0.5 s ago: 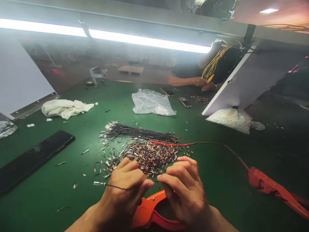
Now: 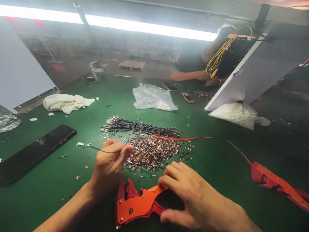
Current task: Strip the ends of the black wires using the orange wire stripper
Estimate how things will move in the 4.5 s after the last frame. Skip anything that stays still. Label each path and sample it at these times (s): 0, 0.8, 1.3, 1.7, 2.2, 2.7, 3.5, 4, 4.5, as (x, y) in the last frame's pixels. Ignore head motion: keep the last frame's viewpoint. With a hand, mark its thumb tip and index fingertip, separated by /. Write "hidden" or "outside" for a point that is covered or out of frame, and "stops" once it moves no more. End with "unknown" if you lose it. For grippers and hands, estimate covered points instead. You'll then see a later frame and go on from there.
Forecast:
orange wire stripper: (145, 204) (149, 207) (168, 162) (167, 167) (169, 158) (168, 159) (164, 175) (162, 175) (165, 177)
black wire with metal terminal: (102, 150) (102, 140) (90, 157) (109, 201) (178, 217) (152, 204) (105, 181) (112, 201) (138, 216)
left hand: (131, 147)/(126, 162) (125, 137)/(124, 151) (118, 145)/(122, 159) (134, 174)/(133, 182) outside/(166, 222) (145, 209)/(149, 210) (137, 170)/(134, 194) (148, 180)/(141, 200) (149, 183)/(140, 210)
right hand: (162, 216)/(162, 190) outside/(164, 199) (194, 199)/(156, 181) (183, 225)/(154, 187) (181, 207)/(155, 171) (181, 209)/(161, 176) (176, 231)/(153, 198) (164, 216)/(154, 206) (166, 213)/(156, 217)

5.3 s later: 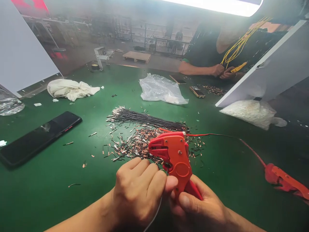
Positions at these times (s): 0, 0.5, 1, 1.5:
orange wire stripper: (181, 171) (180, 171) (184, 155) (189, 151)
black wire with metal terminal: (157, 211) (158, 209) (131, 184) (147, 181)
left hand: (168, 179)/(159, 201) (169, 176)/(159, 195) (164, 172)/(157, 191) (172, 178)/(166, 193)
right hand: (181, 199)/(176, 205) (179, 185)/(175, 205) (186, 171)/(175, 179) (192, 181)/(176, 169)

